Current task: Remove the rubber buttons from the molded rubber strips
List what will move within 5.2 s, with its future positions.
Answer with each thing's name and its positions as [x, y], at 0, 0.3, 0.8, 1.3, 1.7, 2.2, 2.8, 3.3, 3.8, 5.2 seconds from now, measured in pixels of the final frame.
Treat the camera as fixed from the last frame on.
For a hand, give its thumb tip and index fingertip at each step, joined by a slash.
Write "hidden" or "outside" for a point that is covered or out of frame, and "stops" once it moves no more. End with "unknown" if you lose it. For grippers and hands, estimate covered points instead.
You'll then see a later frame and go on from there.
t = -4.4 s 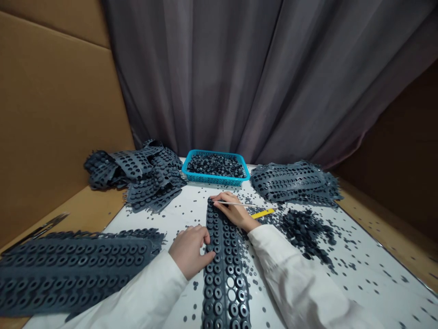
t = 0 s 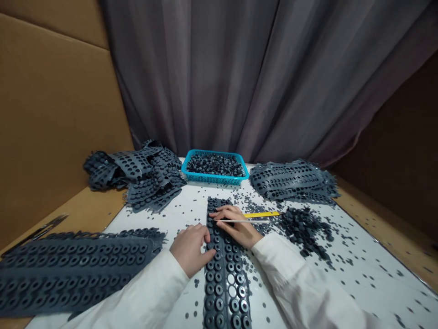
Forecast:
thin white tool: [244, 221] [244, 229] [246, 222] [246, 233] [247, 228] [247, 238] [249, 236] [251, 253] [252, 247] [257, 258]
left hand: [210, 250]/[208, 244] [210, 250]/[208, 244] [210, 250]/[208, 245] [210, 249]/[208, 244] [210, 249]/[207, 245] [210, 249]/[206, 247] [211, 249]/[205, 248] [211, 250]/[205, 253] [213, 251]/[205, 254] [203, 257]/[204, 254]
right hand: [217, 222]/[215, 222] [216, 219]/[212, 216] [218, 226]/[215, 225] [218, 224]/[213, 220] [220, 229]/[217, 229] [218, 235]/[215, 235] [220, 237]/[218, 237] [219, 243]/[215, 242] [222, 245]/[219, 244] [224, 260]/[220, 259]

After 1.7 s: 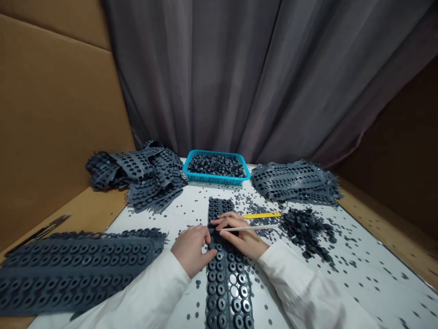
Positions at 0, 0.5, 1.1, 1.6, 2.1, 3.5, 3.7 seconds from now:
thin white tool: [248, 228] [248, 239] [250, 237] [252, 254] [253, 248] [258, 260] [280, 257]
left hand: [211, 250]/[208, 246] [211, 250]/[207, 247] [212, 250]/[206, 249] [212, 251]/[206, 254] [214, 252]/[206, 255] [204, 258]/[205, 255] [202, 256]/[206, 247]
right hand: [221, 230]/[218, 230] [219, 236]/[216, 236] [221, 238]/[219, 238] [220, 244]/[217, 243] [224, 246]/[220, 245] [226, 261]/[221, 260] [241, 244]/[237, 244]

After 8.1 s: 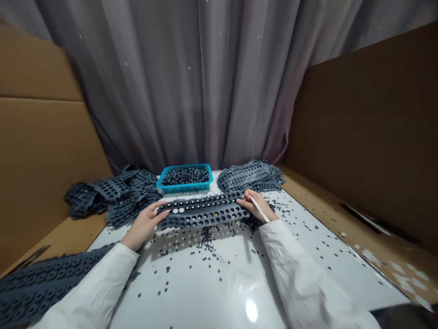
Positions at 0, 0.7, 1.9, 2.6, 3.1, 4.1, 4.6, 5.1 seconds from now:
dark rubber strip with ring-shaped buttons: [204, 211] [70, 216] [67, 262] stops
thin white tool: [259, 209] [142, 221] [174, 245] [197, 181] [205, 206] [234, 305] [234, 311] [233, 316]
dark rubber strip with solid round buttons: hidden hidden [128, 204] [169, 207] [190, 237] [188, 244] stops
left hand: [172, 212]/[170, 204] [6, 237]/[7, 226] [123, 202]/[123, 199] [169, 243]/[171, 235] [208, 319]/[208, 278] outside/[223, 312] outside/[220, 312] [214, 324]/[217, 310]
right hand: [236, 200]/[250, 200] [127, 214]/[141, 208] [168, 237]/[167, 232] [177, 186]/[177, 192] [186, 202]/[193, 199] [210, 297]/[200, 290] [211, 306]/[201, 295] [209, 302]/[202, 291]

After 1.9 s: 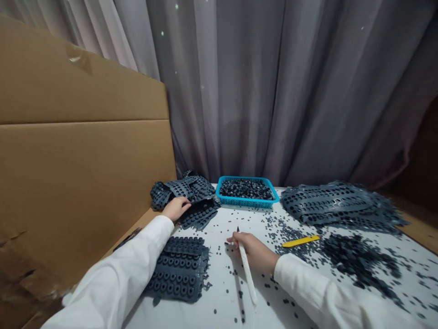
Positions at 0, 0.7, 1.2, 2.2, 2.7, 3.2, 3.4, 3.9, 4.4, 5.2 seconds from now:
thin white tool: [246, 267] [272, 198] [289, 233] outside outside outside outside outside outside outside
dark rubber strip with solid round buttons: [195, 207] [243, 222] [263, 264] [263, 272] stops
left hand: [192, 204]/[191, 201] [256, 267]/[255, 258] outside outside outside outside outside outside outside outside
right hand: [237, 253]/[238, 249] [246, 200]/[246, 207] [253, 219]/[260, 217] outside outside outside outside outside outside/[292, 320] outside

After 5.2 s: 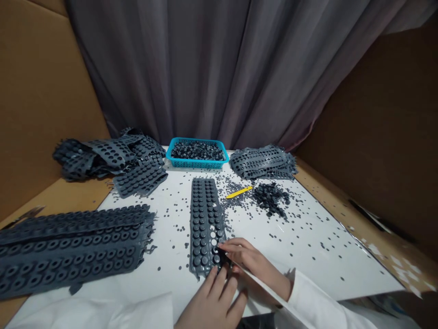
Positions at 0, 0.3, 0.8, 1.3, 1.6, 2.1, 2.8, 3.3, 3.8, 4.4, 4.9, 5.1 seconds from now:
thin white tool: [268, 291] [266, 287] [261, 299] [270, 274] [270, 283] [267, 289] [267, 270] [260, 262] [263, 258] [261, 254] [257, 254] [260, 240]
right hand: [234, 270]/[226, 263] [236, 284]/[226, 273] [229, 275]/[219, 264] [241, 266]/[233, 261] [240, 269]/[229, 259] [234, 267]/[228, 260] [237, 258]/[230, 252] [234, 237]/[230, 235] [235, 248]/[228, 243] [234, 248]/[227, 241] [231, 231]/[226, 228] [234, 232]/[229, 230]

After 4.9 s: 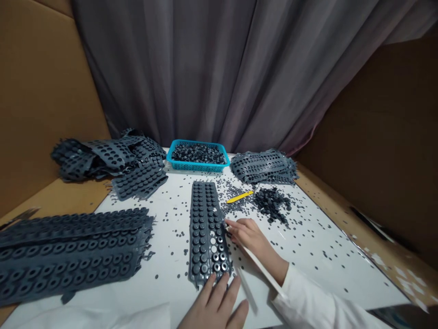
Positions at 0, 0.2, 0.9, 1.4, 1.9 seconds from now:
thin white tool: [259, 263] [261, 248] [261, 246] [259, 250] [256, 243]
right hand: [232, 237]/[226, 234] [235, 239]/[230, 236] [236, 242]/[229, 239] [231, 230]/[226, 224] [231, 235]/[224, 232]

